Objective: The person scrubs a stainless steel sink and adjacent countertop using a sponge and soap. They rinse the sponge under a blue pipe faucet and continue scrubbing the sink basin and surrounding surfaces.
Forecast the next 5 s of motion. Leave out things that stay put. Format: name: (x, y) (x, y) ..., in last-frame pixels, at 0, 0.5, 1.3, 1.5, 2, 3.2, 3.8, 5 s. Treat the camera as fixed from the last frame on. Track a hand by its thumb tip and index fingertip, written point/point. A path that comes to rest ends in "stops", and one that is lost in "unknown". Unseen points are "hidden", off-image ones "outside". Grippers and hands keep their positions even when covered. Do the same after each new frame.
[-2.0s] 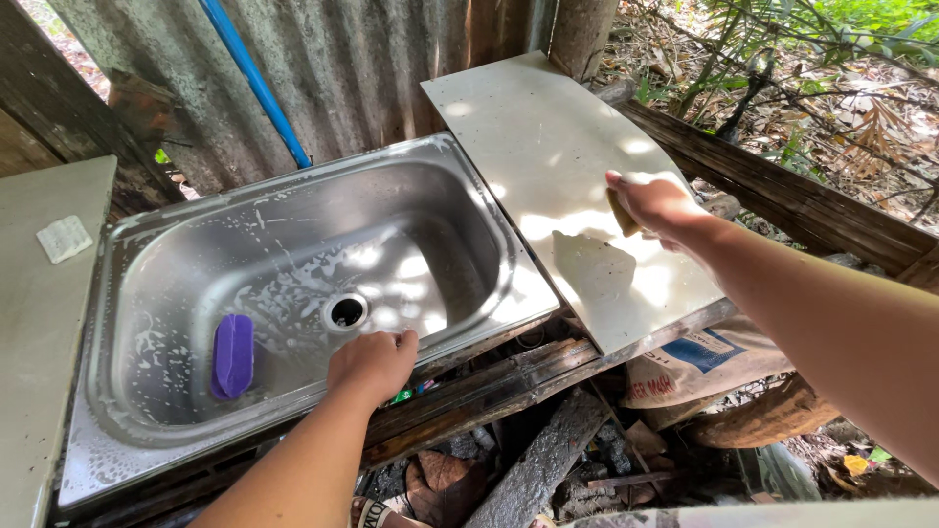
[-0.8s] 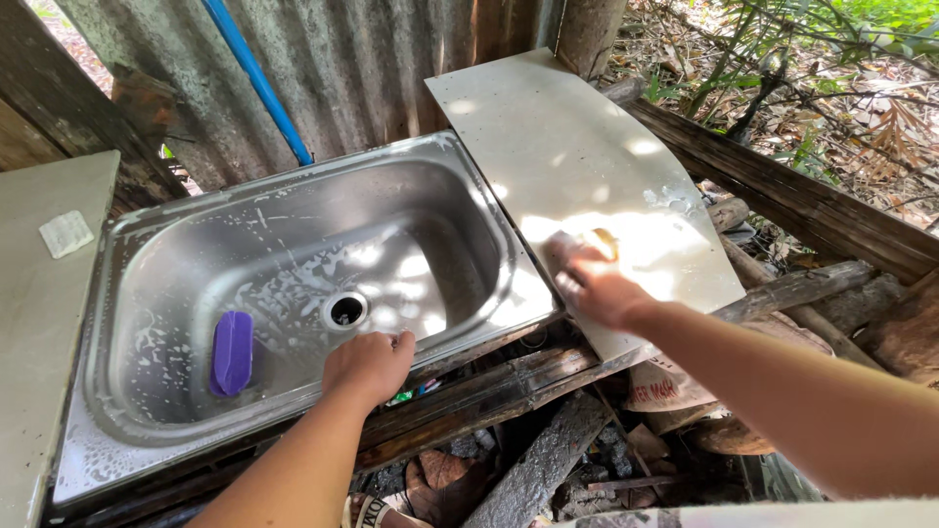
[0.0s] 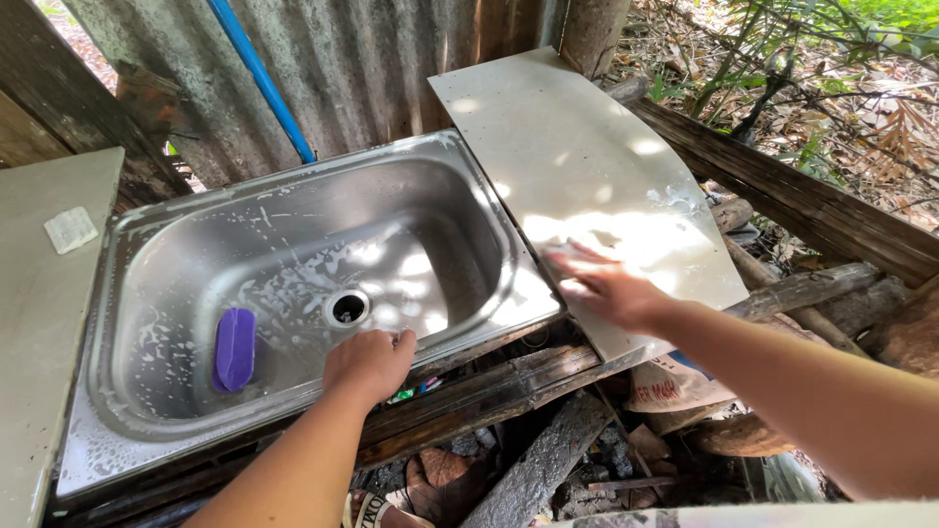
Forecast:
yellow-green sponge: (584, 257) (615, 237) (607, 294) (646, 293) (585, 276) (621, 196) (661, 178) (590, 186)
left hand: (407, 332)/(399, 353) (408, 333)/(397, 353) (408, 332)/(401, 347) (407, 332)/(401, 349) (409, 330)/(398, 350) (523, 286)/(505, 255) (550, 255)/(498, 228) (536, 250)/(503, 223)
right hand: (571, 287)/(555, 255) (596, 267)/(598, 253) (583, 327)/(574, 291) (640, 310)/(632, 282) (567, 306)/(561, 288) (604, 209)/(616, 198) (627, 181)/(637, 157) (582, 213)/(576, 181)

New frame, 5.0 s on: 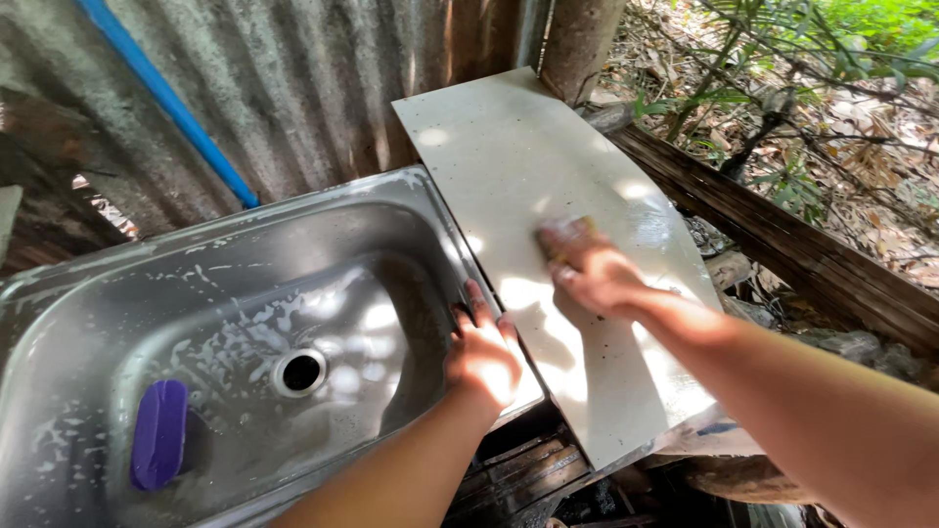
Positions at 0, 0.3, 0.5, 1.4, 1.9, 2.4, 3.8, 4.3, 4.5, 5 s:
yellow-green sponge: (566, 236) (545, 227) (502, 254) (557, 179) (587, 205) (560, 225) (635, 193) (511, 180) (579, 137) (518, 140)
left hand: (505, 318)/(466, 283) (506, 321)/(466, 284) (502, 322)/(465, 286) (481, 255)/(465, 224) (487, 260)/(460, 220) (493, 266)/(459, 221) (492, 264)/(461, 217) (464, 210)/(438, 177) (461, 201)/(435, 169) (456, 196)/(434, 168)
right hand: (557, 269)/(550, 228) (536, 251)/(522, 219) (519, 261)/(493, 245) (532, 195)/(534, 166) (584, 224)/(580, 193) (567, 243)/(562, 214) (622, 206)/(614, 175) (526, 190)/(516, 175) (564, 140)/(568, 119) (521, 153)/(512, 137)

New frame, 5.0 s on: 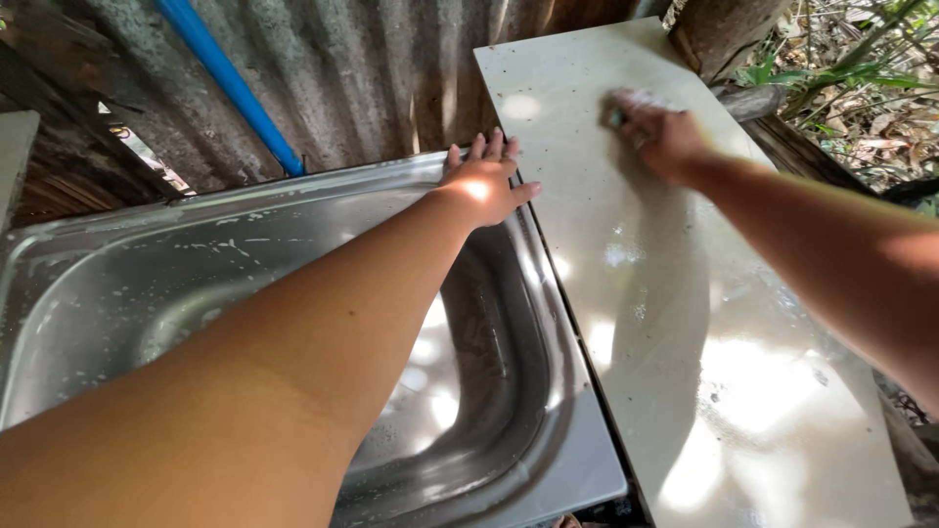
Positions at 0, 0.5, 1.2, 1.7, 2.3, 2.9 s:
yellow-green sponge: (625, 113) (569, 118) (579, 29) (508, 45) (638, 70) (692, 100)
left hand: (536, 187)/(512, 142) (539, 190)/(513, 140) (537, 191)/(511, 144) (531, 190)/(499, 134) (548, 219)/(502, 126) (541, 210)/(499, 124)
right hand: (627, 132)/(618, 107) (581, 126)/(566, 91) (560, 44)/(569, 27) (501, 63)/(493, 38) (621, 91)/(617, 63) (666, 113)/(693, 81)

